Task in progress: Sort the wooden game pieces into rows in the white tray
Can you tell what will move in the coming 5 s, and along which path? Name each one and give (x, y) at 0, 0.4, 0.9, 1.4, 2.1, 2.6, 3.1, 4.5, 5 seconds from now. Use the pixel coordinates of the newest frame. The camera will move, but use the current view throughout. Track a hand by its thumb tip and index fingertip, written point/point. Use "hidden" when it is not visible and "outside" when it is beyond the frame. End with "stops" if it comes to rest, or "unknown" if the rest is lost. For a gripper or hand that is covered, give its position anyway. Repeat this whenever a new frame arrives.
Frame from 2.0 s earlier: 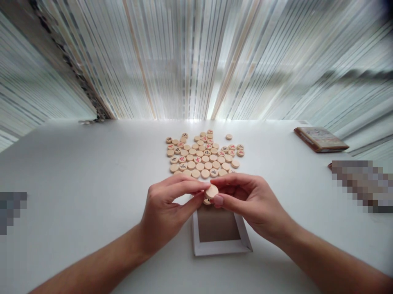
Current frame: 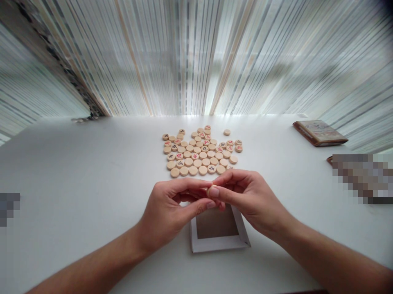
round wooden piece with red 相: (211, 192) (211, 189) (212, 191) (208, 185) (210, 193) (208, 204) hidden (195, 210) (195, 209)
left hand: (217, 203)/(219, 188) (218, 195)/(218, 182) (216, 197)/(217, 190) (214, 193)/(209, 183) (204, 197)/(208, 198) (184, 181)/(196, 180) (180, 177)/(193, 175) (183, 177)/(195, 176) (180, 175)/(191, 173)
right hand: (207, 199)/(211, 193) (208, 200)/(205, 186) (208, 198)/(211, 192) (208, 196)/(207, 181) (205, 211)/(205, 186) (207, 211)/(202, 206) unknown

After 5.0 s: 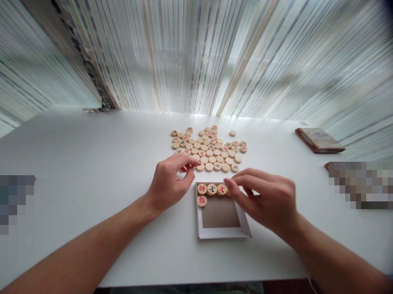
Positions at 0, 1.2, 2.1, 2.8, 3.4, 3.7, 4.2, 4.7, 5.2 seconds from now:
left hand: (190, 168)/(200, 167) (182, 155)/(185, 155) (169, 146)/(172, 143) (181, 160)/(186, 161) (180, 157)/(183, 158) stops
right hand: (227, 180)/(229, 192) (249, 141)/(245, 142) (243, 146)/(239, 147) (233, 157)/(230, 160) (235, 157)/(232, 160) (229, 160)/(227, 161) (232, 156)/(228, 158) (240, 149)/(234, 148) (234, 157)/(230, 158)

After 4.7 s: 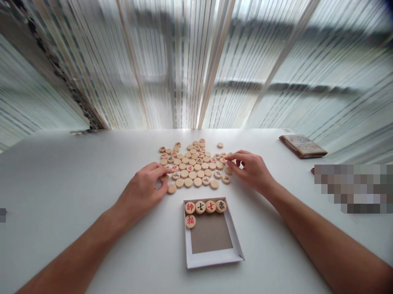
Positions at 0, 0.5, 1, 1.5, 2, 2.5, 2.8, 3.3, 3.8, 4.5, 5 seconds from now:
round wooden piece with red character: (179, 183) (179, 183) (179, 183) (179, 183) (179, 183) (179, 183) (179, 183) (182, 183) (183, 188) (176, 191) (176, 191)
round wooden piece with red character: (189, 183) (189, 183) (189, 183) (189, 183) (189, 183) (189, 183) (189, 183) (189, 183) (189, 183) (187, 183) (181, 186)
left hand: (168, 177)/(174, 174) (169, 177)/(173, 174) (170, 177)/(172, 174) (169, 176)/(173, 173) (175, 188)/(176, 184) (172, 180)/(175, 182) (174, 180)/(176, 180) (182, 184)/(181, 183) (181, 181)/(182, 181) (191, 191)/(189, 189) (188, 190)/(184, 191)
right hand: (227, 162)/(223, 161) (222, 170)/(220, 172) (223, 164)/(225, 173) (229, 174)/(232, 173) (230, 166)/(244, 176) (214, 187)/(211, 184) (215, 183)/(217, 189) (216, 176)/(225, 187) (214, 179)/(216, 183) (210, 182)/(208, 181) (197, 190)/(196, 186)

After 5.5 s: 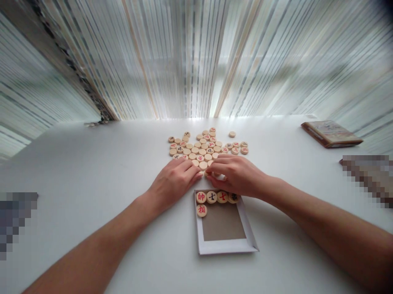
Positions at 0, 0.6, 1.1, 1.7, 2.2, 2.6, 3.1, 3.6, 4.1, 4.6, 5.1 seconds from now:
round wooden piece with red character: (200, 175) (199, 184) stops
left hand: (202, 174)/(197, 176) (195, 171)/(198, 173) (192, 164)/(195, 163) (186, 166)/(187, 162) (174, 165)/(178, 163) (176, 165)/(180, 165) (175, 160)/(178, 162) (179, 160)/(181, 160) (193, 168)/(196, 164) (197, 166)/(199, 165) (212, 172)/(210, 174)
right hand: (209, 175)/(209, 178) (213, 167)/(212, 171) (220, 165)/(215, 168) (223, 166)/(220, 171) (222, 163)/(219, 166) (218, 162)/(215, 165) (210, 165)/(210, 164) (214, 166)/(214, 171) (215, 163)/(215, 168) (216, 161)/(214, 164) (203, 166)/(206, 166)

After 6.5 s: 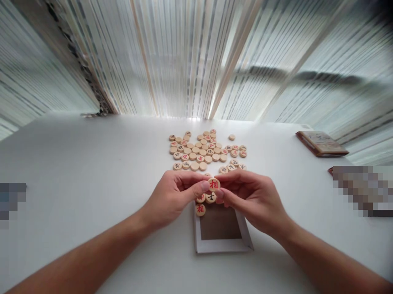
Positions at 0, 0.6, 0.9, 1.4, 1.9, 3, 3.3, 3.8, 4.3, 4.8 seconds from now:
round wooden piece with red 相: (214, 185) (214, 185) (214, 188) (220, 192) (216, 191) (216, 185) (216, 186) (214, 180) (215, 184) (216, 190)
left hand: (217, 187)/(219, 184) (218, 199)/(216, 179) (220, 197)/(220, 179) (218, 197)/(228, 186) (226, 202)/(224, 186) (216, 194)/(215, 178) (217, 196)/(216, 178) (216, 184)/(216, 172) (216, 188)/(221, 183) (220, 201)/(224, 183)
right hand: (212, 199)/(215, 183) (214, 204)/(217, 184) (212, 210)/(216, 185) (213, 208)/(221, 192) (214, 208)/(218, 192) (215, 201)/(218, 182) (216, 195)/(216, 178) (216, 195)/(212, 176) (213, 195)/(216, 192) (210, 204)/(216, 196)

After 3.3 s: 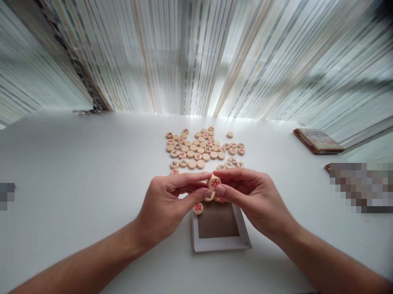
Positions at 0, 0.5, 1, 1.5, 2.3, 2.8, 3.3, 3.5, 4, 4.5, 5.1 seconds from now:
round wooden piece with red 相: (214, 184) (212, 178) (212, 182) (214, 188) (214, 189) (220, 196) (216, 192) (215, 192) (218, 196) (213, 187) (214, 196)
left hand: (215, 194)/(214, 175) (214, 182)/(214, 170) (214, 186)/(219, 181) (218, 199)/(222, 181) (227, 208)/(224, 182) (219, 207)/(229, 195) (220, 207)/(224, 188) (220, 206)/(222, 189) (219, 206)/(224, 192) (214, 191)/(219, 197) (210, 192)/(209, 212)
right hand: (214, 194)/(214, 176) (214, 193)/(209, 174) (211, 193)/(214, 190) (208, 203)/(214, 194) (212, 197)/(213, 196) (205, 211)/(218, 204) (216, 190)/(217, 202) (211, 201)/(215, 199) (211, 204)/(217, 202) (215, 191)/(214, 185) (211, 201)/(206, 192)

